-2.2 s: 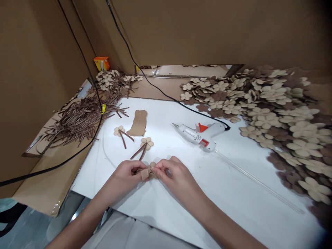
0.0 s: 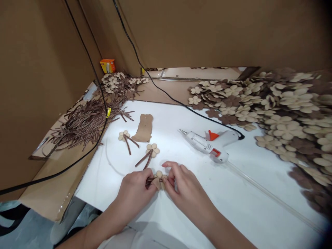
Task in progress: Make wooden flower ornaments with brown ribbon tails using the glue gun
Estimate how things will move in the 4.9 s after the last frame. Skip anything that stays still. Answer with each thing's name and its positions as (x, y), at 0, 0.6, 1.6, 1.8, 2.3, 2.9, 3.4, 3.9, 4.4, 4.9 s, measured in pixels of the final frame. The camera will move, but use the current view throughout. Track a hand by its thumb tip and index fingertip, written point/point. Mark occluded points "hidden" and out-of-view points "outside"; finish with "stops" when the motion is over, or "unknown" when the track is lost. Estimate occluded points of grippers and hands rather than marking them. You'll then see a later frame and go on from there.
beige flower with brown ribbon tails: (159, 180) (159, 180) (159, 179) (159, 179) (160, 180) (162, 186) stops
left hand: (151, 181)/(148, 186) (149, 181)/(147, 186) (144, 173)/(141, 181) (147, 167)/(150, 166) (146, 153)/(153, 155) (138, 166)/(141, 144) (144, 169)/(141, 155) (131, 148)/(132, 140) (127, 139)/(130, 141) (120, 139)/(122, 146)
right hand: (168, 177)/(163, 169) (166, 177)/(163, 172) (162, 184)/(157, 170) (162, 183)/(156, 169) (162, 182)/(156, 170) (168, 186)/(163, 184) (168, 184)/(165, 187) stops

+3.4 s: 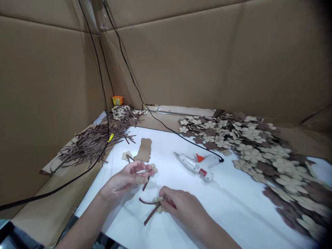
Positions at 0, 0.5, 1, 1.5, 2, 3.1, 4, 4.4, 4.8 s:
beige flower with brown ribbon tails: (160, 203) (161, 203) (160, 203) (161, 203) (161, 203) (162, 202) (162, 201) (167, 190) (170, 179)
left hand: (146, 180)/(144, 169) (134, 165)/(136, 158) (132, 157)/(134, 158) (128, 154)/(128, 161) (128, 164)/(127, 160) (116, 148)/(119, 157) (106, 150)/(111, 162) (105, 149)/(114, 156) (106, 149)/(110, 155)
right hand: (165, 201)/(163, 204) (167, 201)/(165, 204) (166, 200)/(165, 205) (166, 201)/(164, 204) (166, 201)/(165, 205) (166, 200)/(166, 205) (166, 199)/(164, 204) (168, 188)/(168, 194) (170, 176)/(173, 183)

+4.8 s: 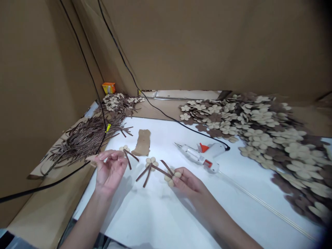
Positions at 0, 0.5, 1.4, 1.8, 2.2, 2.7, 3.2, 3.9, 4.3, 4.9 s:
beige flower with brown ribbon tails: (173, 177) (175, 173) (177, 172) (179, 172) (175, 178) (176, 181) (176, 180) (178, 173) (179, 174) (179, 169)
left hand: (95, 151)/(101, 157) (110, 151)/(114, 147) (111, 152)/(117, 142) (115, 152)/(118, 141) (124, 147)/(125, 142) (144, 124)/(144, 124) (133, 117)/(138, 119) (166, 167)/(170, 155) (179, 170)/(174, 172) (175, 167)/(173, 165)
right hand: (173, 174)/(176, 180) (176, 170)/(180, 159) (177, 168)/(180, 160) (179, 167)/(181, 160) (176, 173)/(175, 168) (175, 177)/(174, 175) (175, 176)/(174, 174) (180, 170)/(178, 162) (182, 171)/(183, 162) (183, 169)/(180, 160)

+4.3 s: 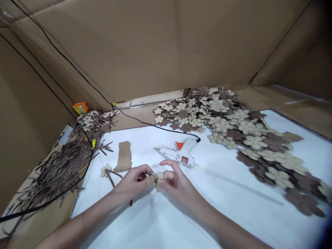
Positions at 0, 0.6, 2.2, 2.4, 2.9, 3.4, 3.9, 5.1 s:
beige flower with brown ribbon tails: (158, 181) (157, 176) (116, 166) stops
white hot glue gun with red trigger: (180, 155) (180, 155) (178, 154) (160, 174) (151, 175) (150, 175) (149, 176) (177, 147)
left hand: (157, 177)/(154, 180) (153, 175)/(152, 173) (112, 168)/(115, 167) stops
right hand: (159, 178)/(160, 167) (159, 176)/(158, 166) (178, 151)/(168, 149) (161, 161)/(152, 163) (163, 163)/(149, 165) (165, 164)/(150, 165) (166, 165)/(150, 165) (191, 145)/(179, 140)

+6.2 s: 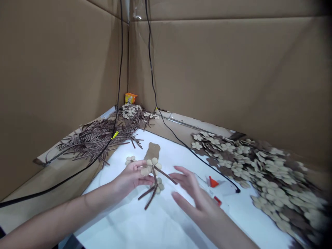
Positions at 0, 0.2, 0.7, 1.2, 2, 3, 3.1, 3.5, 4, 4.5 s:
beige flower with brown ribbon tails: (153, 165) (155, 172) (155, 178) (150, 171) (151, 173) (149, 175) (150, 174) (149, 171) (151, 172) (150, 175)
left hand: (154, 170)/(156, 166) (157, 175)/(159, 171) (159, 181)/(159, 176) (154, 170)/(156, 172) (156, 175)/(156, 174) (157, 173)/(154, 178) (157, 173)/(154, 176) (155, 170)/(151, 174) (158, 172)/(155, 172) (158, 178)/(153, 175)
right hand: (176, 187)/(175, 171) (157, 179)/(157, 169) (154, 184)/(156, 180) (167, 182)/(167, 175) (171, 177)/(170, 182) (179, 168)/(173, 169) (180, 168)/(172, 167) (162, 184)/(162, 172) (167, 179)/(163, 173) (165, 179)/(165, 181)

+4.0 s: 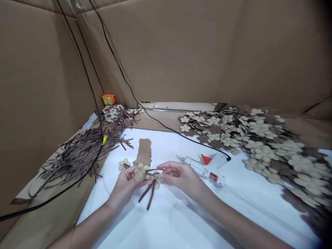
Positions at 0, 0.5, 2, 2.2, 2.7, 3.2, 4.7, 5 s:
beige flower with brown ribbon tails: (142, 172) (143, 176) (145, 178) stops
left hand: (147, 171)/(148, 170) (150, 176)/(146, 174) (151, 175)/(151, 178) (151, 177)/(150, 178) (149, 177)/(147, 177) (153, 180)/(149, 172) (153, 181)/(146, 178) (153, 181)/(146, 178)
right hand: (158, 175)/(157, 168) (157, 175)/(159, 176) (159, 169)/(163, 175) (159, 169)/(163, 176) (161, 167)/(161, 174) (156, 175)/(152, 183) (158, 173)/(155, 174) (159, 172)/(156, 175)

